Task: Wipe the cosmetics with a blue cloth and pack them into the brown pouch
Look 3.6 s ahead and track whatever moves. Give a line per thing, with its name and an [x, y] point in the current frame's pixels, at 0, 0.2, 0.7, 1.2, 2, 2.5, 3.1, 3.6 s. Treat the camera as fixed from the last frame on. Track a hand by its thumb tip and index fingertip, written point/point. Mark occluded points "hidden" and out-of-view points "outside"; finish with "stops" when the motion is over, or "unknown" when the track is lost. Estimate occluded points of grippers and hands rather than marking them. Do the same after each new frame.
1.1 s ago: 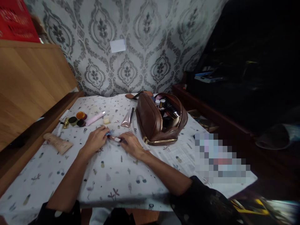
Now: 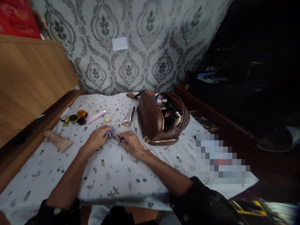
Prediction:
blue cloth: [110, 131] [110, 132] [118, 137] [112, 131] [113, 131] [114, 134] [161, 154] [165, 148]
pink lip gloss with clear cap: [118, 137] [117, 137] [123, 139] [120, 135] [121, 134] [126, 132] [186, 111] hidden
left hand: [106, 134]/[111, 135] [106, 134]/[112, 133] [114, 138]/[120, 139] [109, 134]/[115, 132] [112, 134]/[116, 131] [115, 135]/[118, 132] [157, 149]/[166, 132] [157, 148]/[173, 130]
right hand: [120, 143]/[117, 137] [120, 141]/[118, 137] [122, 140]/[119, 139] [121, 137]/[117, 134] [122, 138]/[120, 134] [127, 136]/[125, 134] [198, 114]/[191, 109] unknown

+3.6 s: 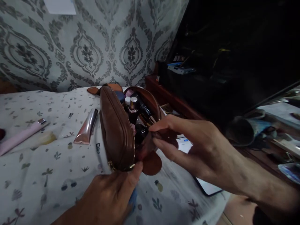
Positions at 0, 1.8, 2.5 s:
left hand: [123, 189]/[144, 160] [121, 194]/[143, 160] [121, 183]/[147, 159]

